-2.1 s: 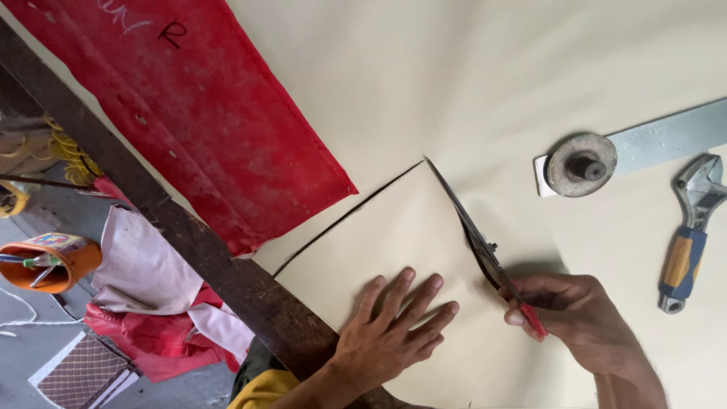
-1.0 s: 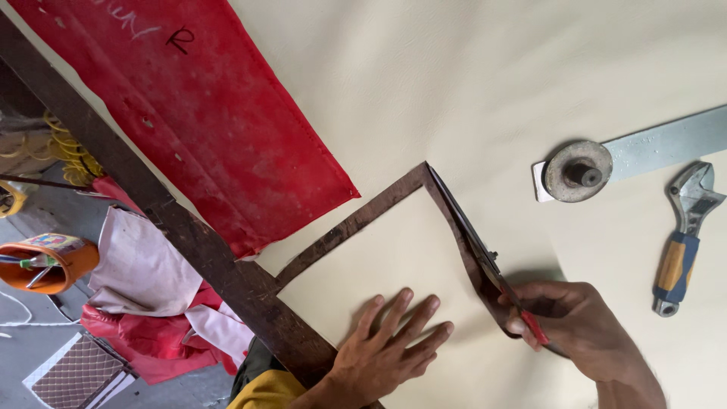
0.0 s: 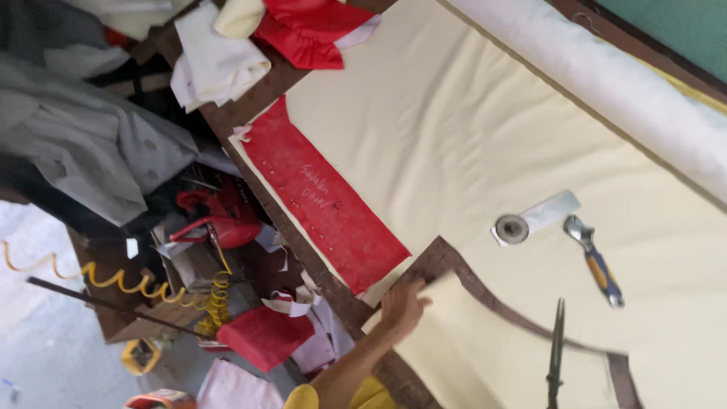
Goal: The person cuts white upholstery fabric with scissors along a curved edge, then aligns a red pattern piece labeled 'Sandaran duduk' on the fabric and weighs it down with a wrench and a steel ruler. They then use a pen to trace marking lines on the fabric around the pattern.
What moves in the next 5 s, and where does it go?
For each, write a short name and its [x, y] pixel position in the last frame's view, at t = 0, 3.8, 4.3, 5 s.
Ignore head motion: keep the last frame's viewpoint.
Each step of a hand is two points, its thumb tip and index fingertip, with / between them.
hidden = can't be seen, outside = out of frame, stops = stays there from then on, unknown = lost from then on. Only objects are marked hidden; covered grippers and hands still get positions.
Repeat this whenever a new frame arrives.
red-handled scissors: [554, 373] outside outside outside
long red labeled pattern piece: [318, 199] hidden hidden [347, 227]
right hand: [533, 385]/[534, 385] outside outside [453, 373]/[467, 365]

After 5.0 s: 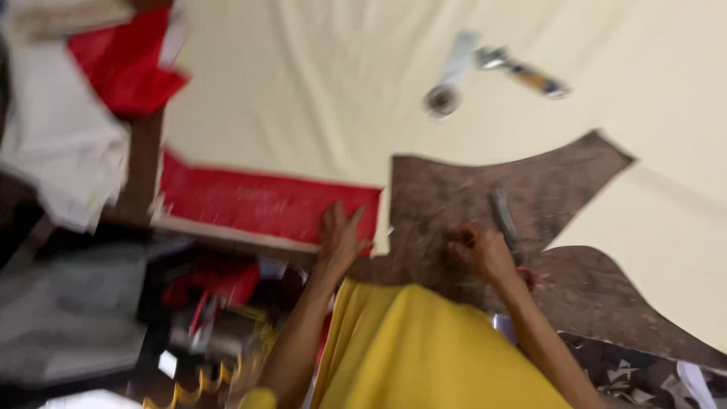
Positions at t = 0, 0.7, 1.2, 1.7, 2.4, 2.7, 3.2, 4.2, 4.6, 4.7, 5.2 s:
long red labeled pattern piece: [270, 207] [279, 210] [303, 215] [297, 217] [292, 221] [291, 220] [291, 220] [305, 219] stops
left hand: [367, 247]/[358, 210] [368, 233]/[356, 201] [227, 197]/[195, 174] [212, 189]/[194, 180] [206, 195]/[191, 193] [199, 192]/[192, 190] [202, 189]/[190, 187] [195, 200]/[187, 198] [197, 208]/[192, 201] [195, 209]/[190, 203] [194, 213]/[193, 215]
right hand: [448, 247]/[454, 232] [382, 226]/[394, 214] [408, 229]/[418, 231] [408, 237]/[423, 234] [411, 243]/[422, 241] [413, 242]/[421, 239] [412, 240]/[420, 239] [417, 241]/[428, 239] stops

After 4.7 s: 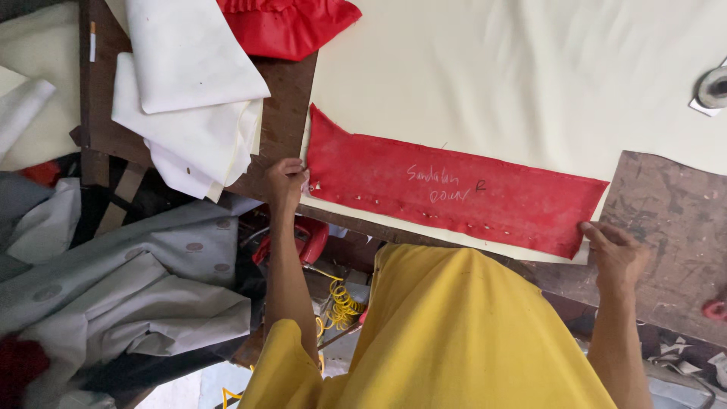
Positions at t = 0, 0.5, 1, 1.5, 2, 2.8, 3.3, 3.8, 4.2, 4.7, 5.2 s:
long red labeled pattern piece: [451, 190] [450, 189] [450, 189] [452, 188] [440, 188] [430, 185] [428, 186] [440, 190] stops
left hand: [311, 167]/[302, 158] [307, 172]/[303, 173] [315, 162]/[307, 157] [311, 147]/[306, 138] [313, 135]/[303, 126] [308, 144]/[297, 131] [441, 154]/[437, 140] [580, 193]/[575, 180] [564, 179]/[571, 181] [560, 188]/[584, 185] [567, 186]/[573, 187]
right hand: [584, 227]/[595, 225] [582, 228]/[595, 226] [581, 227]/[594, 224] [582, 226]/[594, 224] [578, 224]/[586, 218] [575, 226]/[585, 228] [569, 223]/[580, 224] [560, 223]/[567, 223] [557, 222]/[561, 223] [555, 200]/[557, 190] [563, 193]/[558, 195]

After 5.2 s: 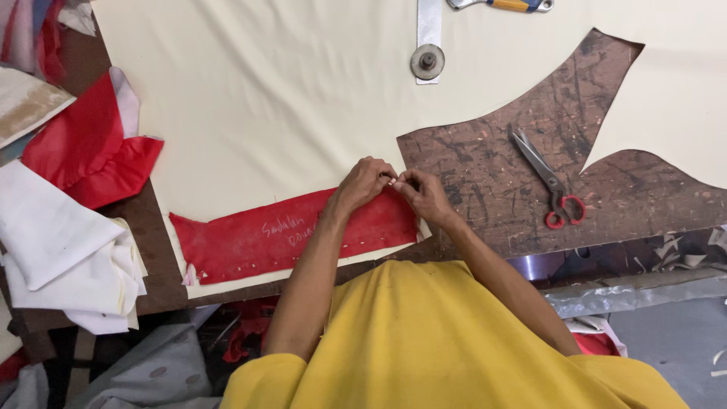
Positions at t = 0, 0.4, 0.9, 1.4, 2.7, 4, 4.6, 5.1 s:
red-handled scissors: [552, 184] [552, 184] [552, 184] [552, 184] [464, 203] [469, 200] [468, 204] [430, 208]
left hand: [391, 178]/[398, 176] [389, 190]/[396, 185] [393, 209]/[389, 211] [390, 210]/[386, 200] [393, 213]/[389, 199] [399, 214]/[395, 199] [394, 209]/[391, 197] [402, 208]/[388, 191]
right hand: [396, 183]/[396, 186] [400, 196]/[405, 190] [400, 214]/[404, 199] [479, 168]/[492, 154] [408, 213]/[420, 207] [413, 214]/[425, 203] [421, 205]/[427, 190] [398, 198]/[400, 198]

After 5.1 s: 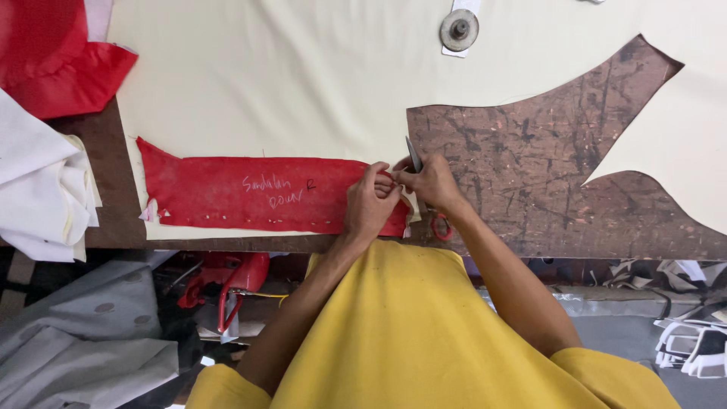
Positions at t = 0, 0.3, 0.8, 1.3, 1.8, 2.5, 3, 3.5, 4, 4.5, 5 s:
red-handled scissors: [427, 191] [421, 192] [451, 199] [464, 213] [469, 210] [434, 202] [436, 201] [462, 214] [467, 213] [470, 213] [495, 190]
left hand: [398, 185]/[387, 164] [393, 182]/[378, 164] [386, 180]/[375, 174] [390, 184]/[381, 172] [393, 187]/[388, 174] [394, 190]/[384, 177] [389, 186]/[378, 173] [387, 183]/[376, 171] [391, 187]/[382, 173] [393, 190]/[384, 173] [385, 183]/[375, 171]
right hand: [396, 173]/[398, 174] [398, 173]/[399, 162] [415, 166]/[417, 172] [405, 192]/[420, 193] [411, 200]/[422, 195] [397, 181]/[401, 189] [398, 186]/[399, 185] [406, 184]/[412, 187] [405, 193]/[416, 191] [406, 197]/[422, 195] [456, 164]/[467, 151]

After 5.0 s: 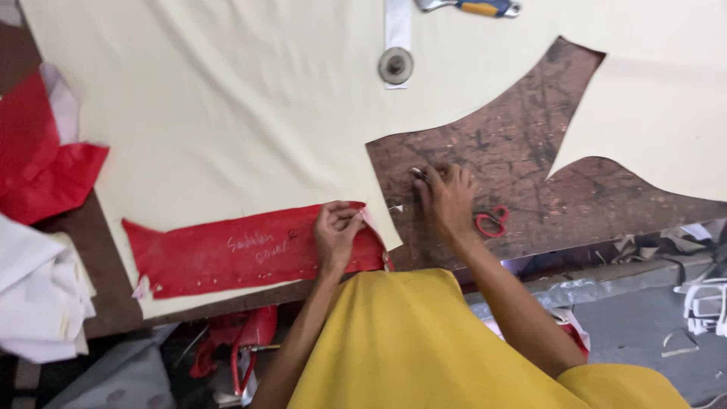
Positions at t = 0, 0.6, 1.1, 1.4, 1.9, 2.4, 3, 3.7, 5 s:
steel ruler: [398, 25] [398, 25] [398, 25] [398, 25] [398, 25] [398, 25] [398, 25] [398, 25] [382, 21]
left hand: [359, 215]/[348, 205] [373, 212]/[374, 202] [373, 198]/[370, 198] [373, 190]/[366, 185] [372, 194]/[372, 187] [382, 218]/[375, 193] [391, 217]/[376, 184] [394, 221]/[380, 186] [390, 228]/[376, 191]
right hand: [419, 184]/[426, 170] [383, 212]/[383, 205] [384, 194]/[386, 190] [379, 194]/[382, 187] [381, 227]/[386, 220] [389, 244]/[398, 232] [397, 232]/[400, 227] [403, 234]/[411, 231] [376, 38]/outside

